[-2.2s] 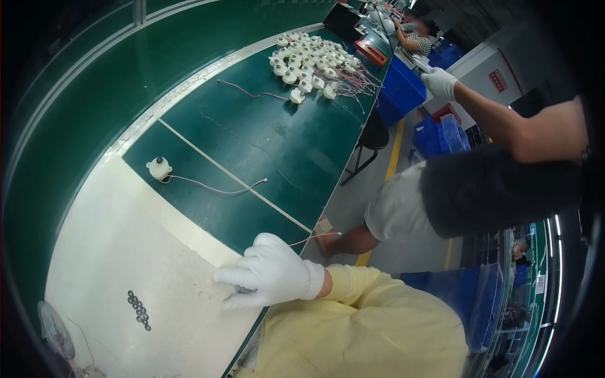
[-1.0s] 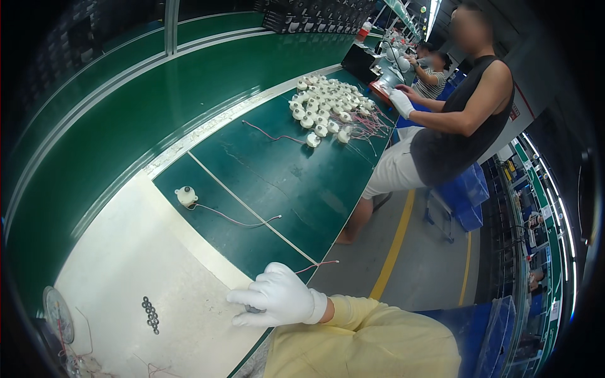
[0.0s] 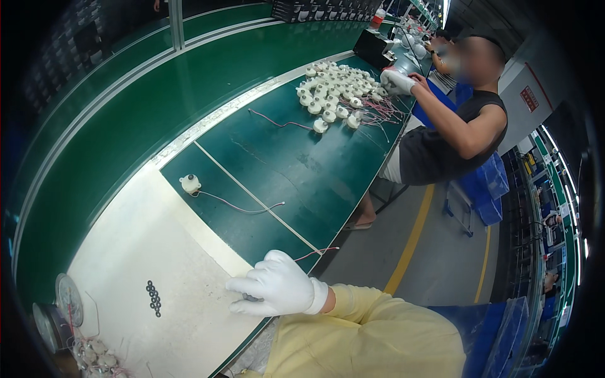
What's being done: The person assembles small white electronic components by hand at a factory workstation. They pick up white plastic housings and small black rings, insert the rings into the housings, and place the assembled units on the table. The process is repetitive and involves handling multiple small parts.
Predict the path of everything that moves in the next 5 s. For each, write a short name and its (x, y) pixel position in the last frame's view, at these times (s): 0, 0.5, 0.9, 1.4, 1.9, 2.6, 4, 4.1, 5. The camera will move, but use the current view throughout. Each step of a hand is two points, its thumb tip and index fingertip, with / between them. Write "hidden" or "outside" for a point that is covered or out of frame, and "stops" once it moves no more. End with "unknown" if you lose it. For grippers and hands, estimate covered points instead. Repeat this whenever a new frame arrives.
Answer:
white motor housing with red wires: (251, 295) (248, 291) (238, 284) (233, 276) (201, 278) (157, 253) (212, 261) (211, 257) (219, 184)
white motor housing with red wires: hidden hidden hidden hidden outside outside outside outside (213, 356)
right hand: (234, 308)/(238, 289) (235, 306)/(232, 285) (239, 298)/(225, 268) (249, 279)/(222, 260) (217, 278)/(197, 262) (169, 252)/(151, 239) (237, 266)/(226, 261) (222, 267)/(211, 255) (216, 360)/(188, 341)

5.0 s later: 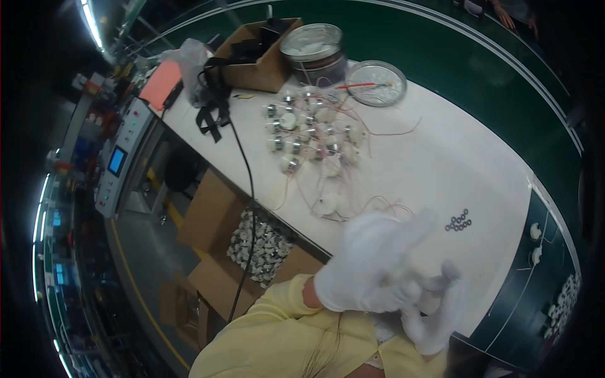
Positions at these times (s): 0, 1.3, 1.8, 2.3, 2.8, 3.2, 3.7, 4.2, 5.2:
white motor housing with red wires: (427, 301) (470, 278) (464, 273) (477, 269) (473, 276) (467, 281) hidden hidden hidden
left hand: (417, 274)/(429, 214) (355, 133)/(346, 134) (371, 156)/(359, 151) (394, 241)/(391, 228) (393, 246)/(396, 227) (392, 246)/(398, 226) (396, 239)/(392, 230) (419, 215)/(406, 213) (403, 231)/(395, 225)
right hand: (414, 299)/(445, 276) (465, 271)/(465, 269) (477, 268)/(470, 271) (481, 271)/(484, 259) (466, 273)/(478, 259) (461, 280)/(470, 269) (465, 264)/(474, 256) (492, 233)/(490, 229) (474, 250)/(477, 245)

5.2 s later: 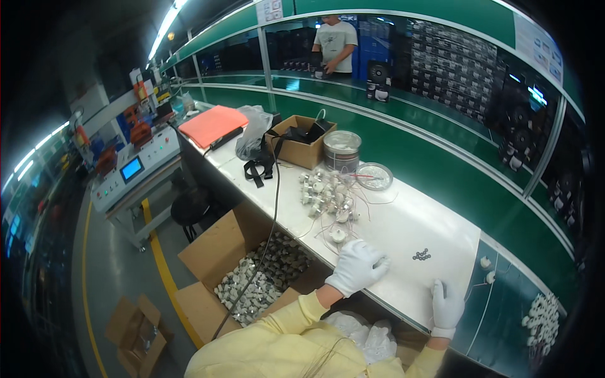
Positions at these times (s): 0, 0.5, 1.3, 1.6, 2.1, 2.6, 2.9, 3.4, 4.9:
white motor housing with red wires: hidden hidden (436, 306) (434, 306) (442, 280) (442, 265) (435, 270) (433, 272) (457, 280)
left hand: (387, 262)/(381, 258) (386, 263)/(381, 257) (387, 277)/(386, 266) (389, 281)/(389, 269) (382, 284)/(387, 272) (378, 286)/(387, 275) (375, 288)/(385, 277) (374, 287)/(385, 277) (370, 277)/(382, 265)
right hand: (439, 283)/(441, 282) (437, 287)/(440, 282) (438, 304)/(442, 297) (432, 297)/(439, 288) (442, 281)/(443, 273) (442, 264)/(442, 257) (437, 275)/(434, 259) (438, 278)/(434, 260) (452, 290)/(454, 280)

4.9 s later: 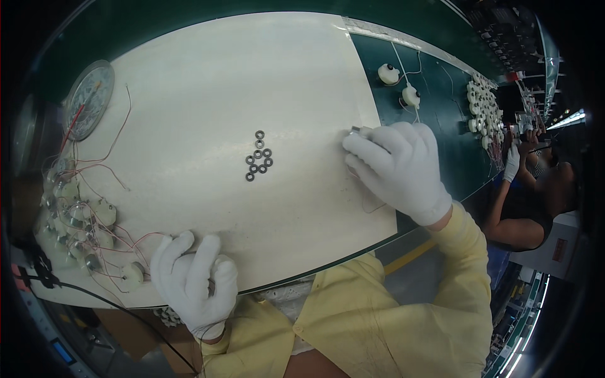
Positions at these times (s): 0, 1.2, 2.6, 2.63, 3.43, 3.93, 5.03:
white motor housing with red wires: (357, 138) (411, 101) stops
white motor housing with red wires: (213, 282) (360, 286) (282, 124) (280, 124) (310, 139) (361, 146) (373, 91)
white motor housing with red wires: (133, 273) (133, 273) (170, 258) (171, 258) (165, 261) (163, 264) (161, 264)
small black ring: (260, 134) (260, 134) (261, 135) (260, 135) (325, 136) (360, 138) hidden
left hand: (220, 261)/(213, 238) (268, 283)/(257, 256) (173, 249)/(156, 239) (174, 249)/(156, 239) (173, 251)/(153, 241) (164, 255)/(149, 244) (162, 247)/(151, 240)
right hand: (358, 158)/(354, 145) (375, 291)/(349, 236) (304, 124)/(273, 109) (303, 125)/(272, 110) (335, 137)/(311, 130) (386, 182)/(368, 164) (366, 97)/(367, 75)

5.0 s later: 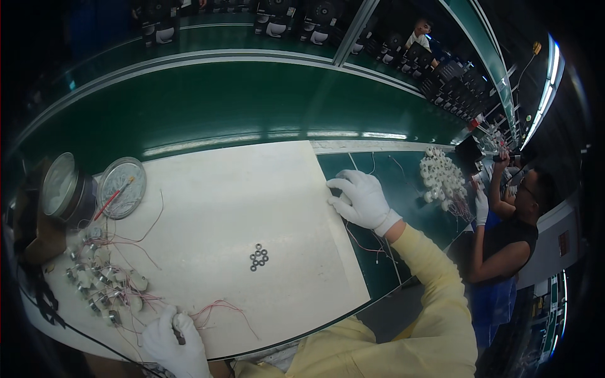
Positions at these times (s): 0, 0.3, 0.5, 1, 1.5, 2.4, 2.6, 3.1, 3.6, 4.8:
white motor housing with red wires: (336, 197) (339, 197) (342, 197) (350, 198) stops
white motor housing with red wires: (178, 329) (188, 322) (194, 327) (318, 307) (325, 255) (284, 228) (280, 224) (278, 224) (289, 228) (350, 211)
white motor housing with red wires: (138, 282) (138, 282) (138, 282) (138, 282) (170, 292) (233, 306) (233, 304) (235, 304) (233, 305) (218, 303)
left hand: (179, 317)/(169, 310) (190, 316)/(178, 307) (202, 323)/(185, 308) (242, 332)/(228, 308) (153, 282)/(143, 269) (235, 307)/(213, 280) (235, 308)/(213, 279) (236, 309)/(215, 279) (235, 309)/(214, 280) (226, 305)/(206, 278)
right hand: (331, 202)/(331, 184) (341, 210)/(344, 175) (326, 264)/(331, 222) (332, 327)/(293, 277) (323, 262)/(309, 236) (281, 233)/(272, 221) (276, 233)/(267, 220) (280, 234)/(261, 224) (290, 232)/(276, 230) (325, 243)/(329, 226)

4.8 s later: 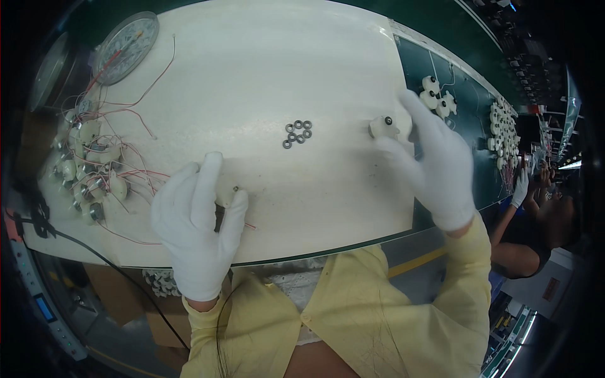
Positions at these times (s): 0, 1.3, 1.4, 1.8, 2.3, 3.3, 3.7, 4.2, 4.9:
white motor housing with red wires: (449, 101) (442, 95) (436, 92) (439, 91) (439, 91) (439, 91) (439, 91) (439, 91) hidden
white motor housing with red wires: (227, 191) (222, 189) (221, 189) (226, 189) (217, 246) (453, 233) (408, 200) (376, 157) (327, 121)
white motor housing with red wires: hidden hidden hidden hidden hidden (100, 114) (152, 166) (144, 190) (144, 190)
left hand: (238, 195)/(215, 154) (227, 191)/(210, 156) (227, 192)/(210, 156) (231, 192)/(214, 155) (238, 234)/(195, 200) (108, 101)/(102, 99) (156, 161)/(144, 146) (130, 209)/(112, 192) (153, 204)/(132, 184)
right hand: (388, 139)/(399, 120) (452, 102)/(448, 88) (448, 99)/(442, 84) (451, 113)/(447, 95) (476, 184)/(480, 161) (480, 215)/(452, 207) (410, 193)/(395, 156) (371, 158)/(374, 129) (346, 130)/(331, 101)

